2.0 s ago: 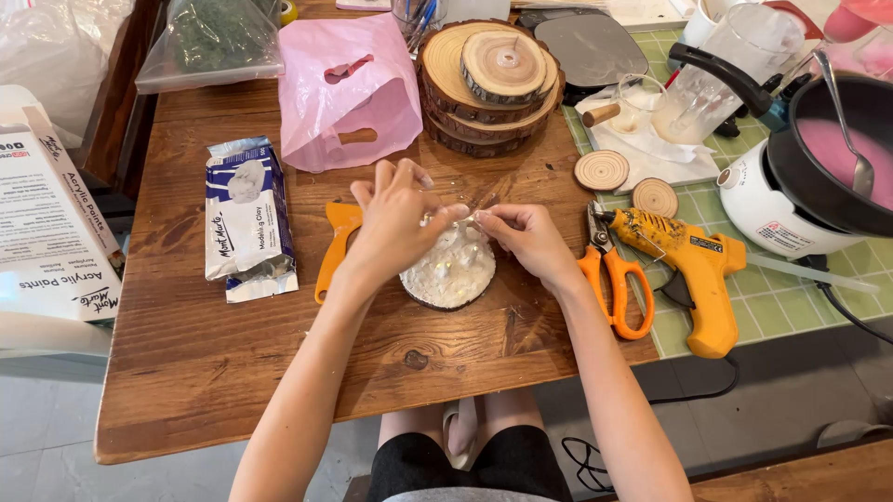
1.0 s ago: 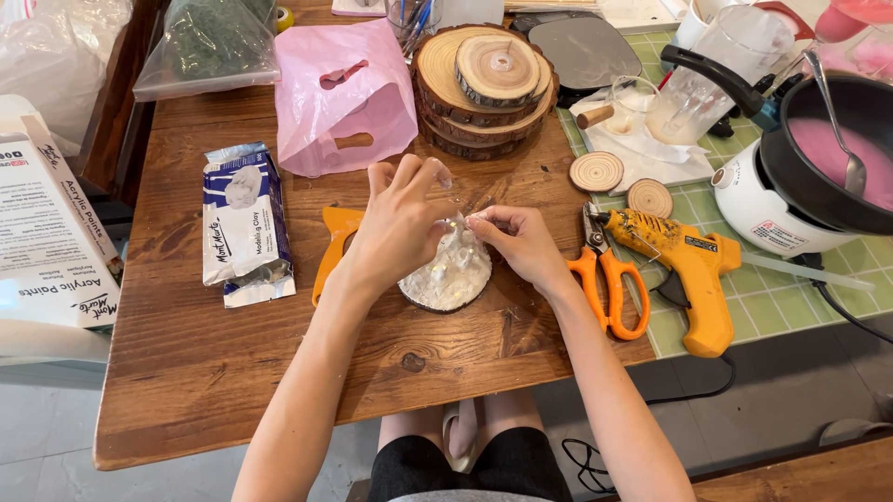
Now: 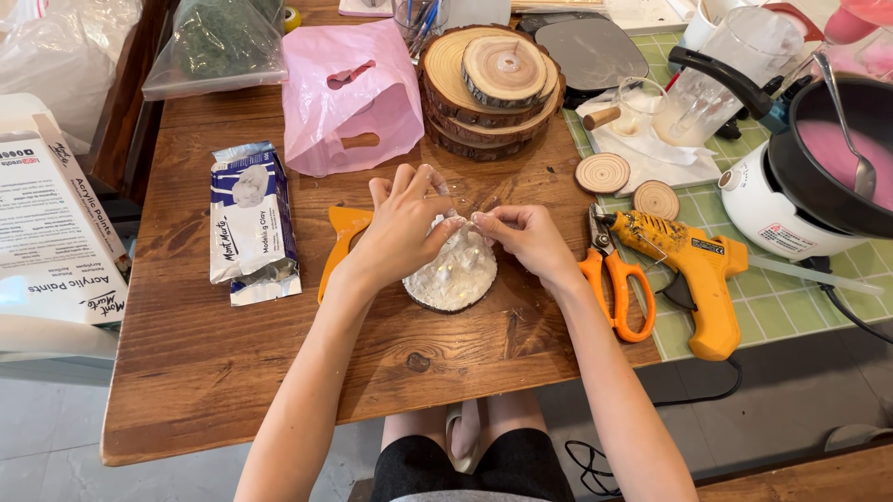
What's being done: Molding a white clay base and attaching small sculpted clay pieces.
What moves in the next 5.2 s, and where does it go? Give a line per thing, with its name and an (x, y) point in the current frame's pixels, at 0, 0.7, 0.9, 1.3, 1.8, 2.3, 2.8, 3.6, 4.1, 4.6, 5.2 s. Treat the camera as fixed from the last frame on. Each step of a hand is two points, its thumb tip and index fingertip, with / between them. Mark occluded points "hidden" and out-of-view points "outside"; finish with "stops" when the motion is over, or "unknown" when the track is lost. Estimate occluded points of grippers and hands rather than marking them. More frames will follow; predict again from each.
left hand: (454, 226)/(450, 218) (459, 231)/(463, 215) (452, 235)/(463, 213) (452, 232)/(464, 219) (450, 251)/(447, 235) (439, 267)/(451, 253) (440, 264)/(450, 252) (437, 259)/(439, 254) (436, 262)/(448, 251) (419, 284)/(421, 262) (507, 343)/(506, 333)
right hand: (477, 219)/(474, 233) (475, 224)/(470, 232) (476, 224)/(471, 233) (490, 218)/(477, 217) (478, 244)/(473, 237) (492, 244)/(484, 234) (497, 271)/(483, 248) (513, 253)/(488, 234) (508, 261)/(490, 247) (528, 265)/(524, 232) (516, 307)/(501, 282)

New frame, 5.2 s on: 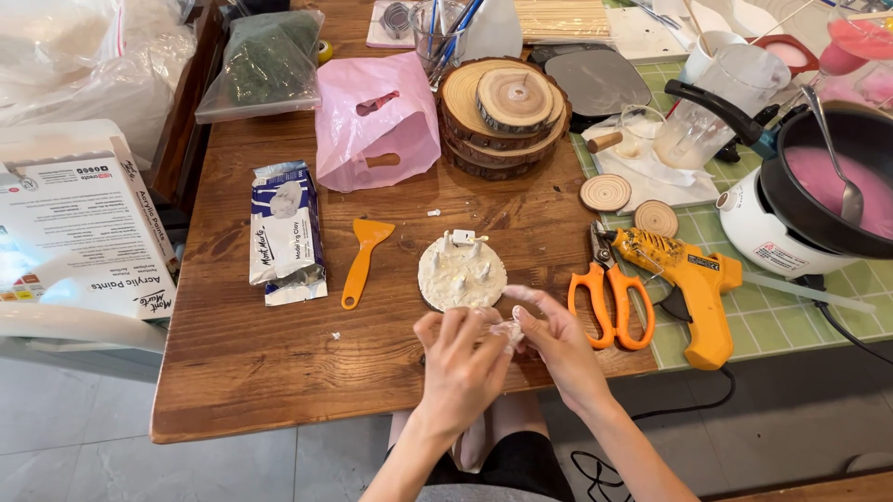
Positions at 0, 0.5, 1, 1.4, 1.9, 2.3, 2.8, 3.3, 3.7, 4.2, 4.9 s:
left hand: (506, 347)/(505, 337) (449, 256)/(456, 248) (443, 265)/(457, 259) (434, 283)/(437, 286) (449, 273)/(455, 275) (446, 270)/(453, 270) (453, 272)/(458, 270) (450, 278)/(457, 272) (431, 313)/(446, 300) (426, 325)/(435, 302) (431, 333)/(440, 304)
right hand: (515, 315)/(504, 292) (521, 280)/(512, 266) (525, 281)/(519, 265) (478, 312)/(523, 235) (478, 311)/(526, 236) (478, 309)/(524, 235) (478, 311)/(525, 235) (481, 313)/(502, 267) stops

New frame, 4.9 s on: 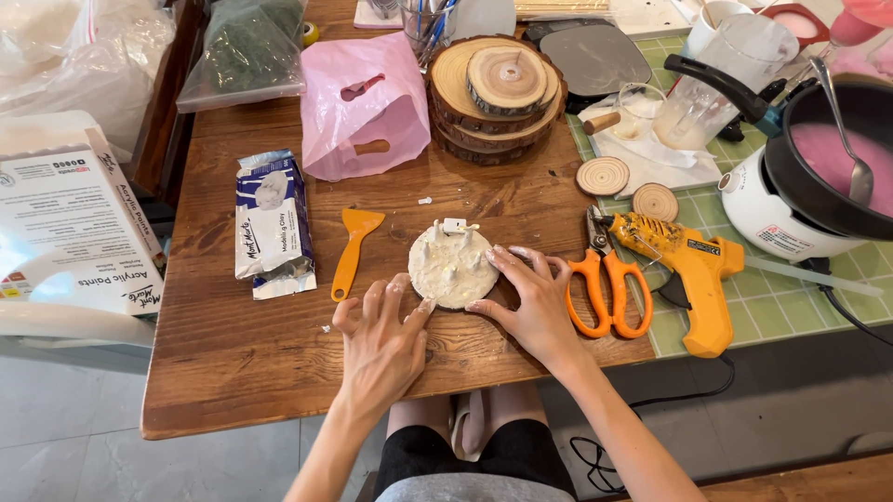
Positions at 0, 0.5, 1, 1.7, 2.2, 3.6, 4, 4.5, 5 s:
round white clay base on wood slice: (453, 268) (452, 267) (454, 261) (457, 262) (459, 262) (442, 248) stops
small white clay lump: hidden hidden hidden hidden hidden hidden hidden (269, 285) (314, 261)
left hand: (418, 330)/(426, 300) (412, 322)/(419, 290) (418, 312)/(402, 275) (423, 286)/(404, 251) (425, 282)/(418, 266) (307, 265)/(287, 272) (313, 262)/(297, 267) (279, 287)/(272, 275) (284, 274)/(285, 264)
right hand: (469, 310)/(492, 257) (469, 310)/(492, 258) (486, 281)/(489, 243) (489, 274)/(495, 240) (483, 257)/(487, 235) (468, 311)/(451, 312) (431, 348)/(416, 338) (417, 344)/(414, 327) (417, 344)/(411, 328)

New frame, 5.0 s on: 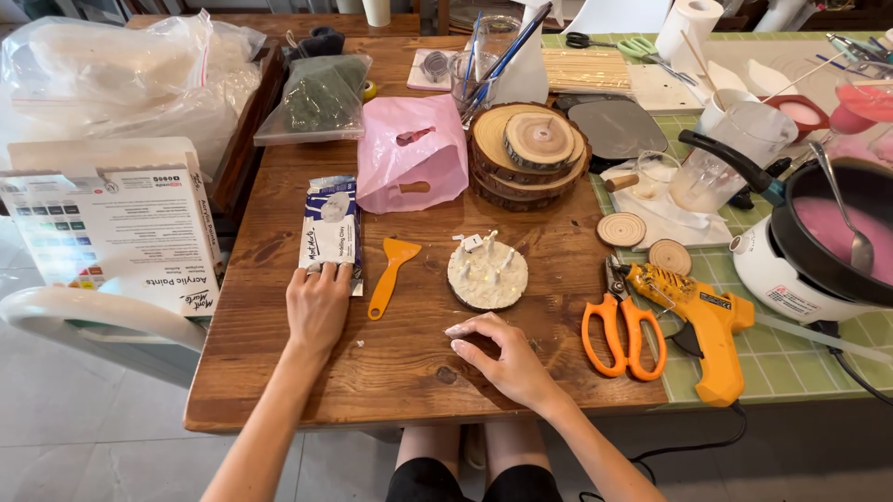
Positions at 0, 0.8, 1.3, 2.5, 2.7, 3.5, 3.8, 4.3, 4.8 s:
blue and white modeling clay packet: (331, 233) (344, 215) stops
small white clay lump: (372, 266) (471, 223) (553, 230) (586, 267) (566, 243) (578, 248) (577, 246) (565, 245) (499, 183)
left hand: (338, 278)/(340, 269) (474, 230)/(478, 217) (542, 243)/(544, 235) (584, 297)/(590, 266) (564, 259)/(563, 236) (578, 275)/(575, 260) (574, 268)/(573, 252) (568, 256)/(577, 234) (484, 195)/(497, 183)
right hand: (457, 347)/(451, 333) (526, 185)/(456, 174) (619, 195)/(555, 166) (632, 216)/(564, 170) (629, 211)/(556, 166) (635, 212)/(566, 165) (635, 211)/(571, 163) (625, 185)/(568, 148) (519, 188)/(496, 185)

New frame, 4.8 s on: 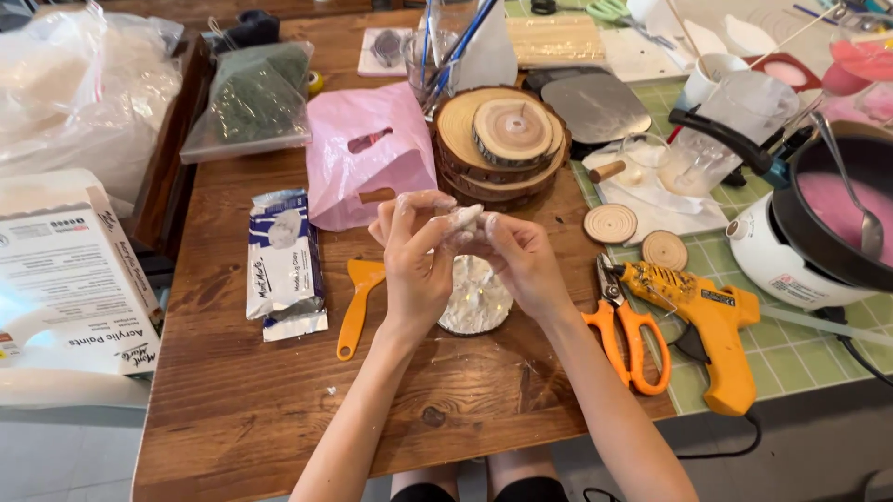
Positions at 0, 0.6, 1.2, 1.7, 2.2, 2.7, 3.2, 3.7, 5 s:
small white clay lump: (467, 219) (475, 230) (469, 229) (466, 231) (474, 238) (474, 244) (473, 249) (475, 244) (467, 241)
left hand: (450, 236)/(465, 222) (473, 244)/(476, 213) (474, 248)/(470, 230) (469, 246)/(466, 229) (478, 253)/(471, 237) (460, 255)/(459, 250) (454, 257)/(456, 254) (472, 257)/(467, 243) (455, 248)/(464, 230)
right hand: (493, 222)/(464, 217) (492, 232)/(473, 228) (489, 238)/(472, 231) (486, 240)/(469, 232) (491, 242)/(479, 233) (501, 246)/(476, 246) (495, 251)/(472, 248) (496, 251)/(476, 243) (492, 246)/(466, 235)

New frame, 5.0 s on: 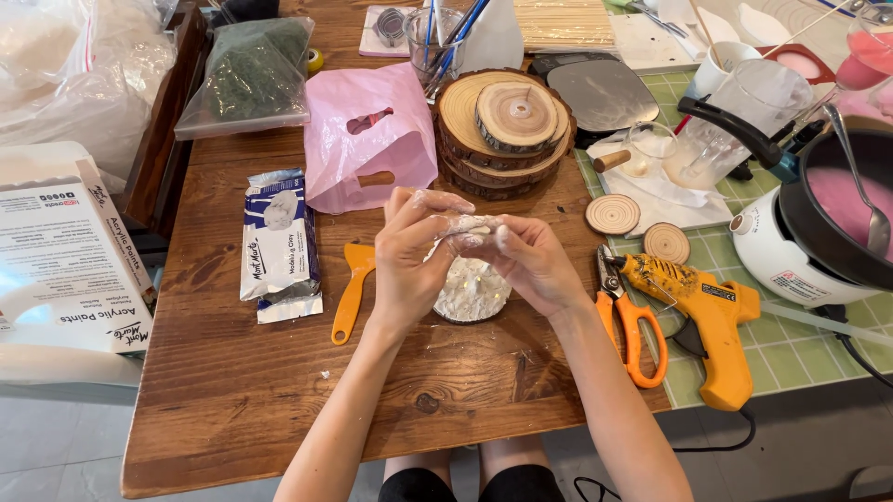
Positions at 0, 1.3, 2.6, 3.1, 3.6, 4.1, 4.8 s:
small white clay lump: (476, 230) (481, 229) (483, 231) (480, 235) (478, 237) (476, 229) (456, 223)
left hand: (464, 237)/(474, 219) (478, 249)/(484, 221) (478, 243)/(481, 220) (472, 240)/(475, 227) (469, 239)/(473, 228) (470, 235)/(477, 227) (462, 223)/(467, 215)
right hand: (501, 236)/(475, 224) (500, 233)/(486, 227) (505, 241)/(501, 217) (499, 243)/(492, 225) (493, 236)/(486, 218) (486, 240)/(484, 230) (493, 219)/(485, 206)

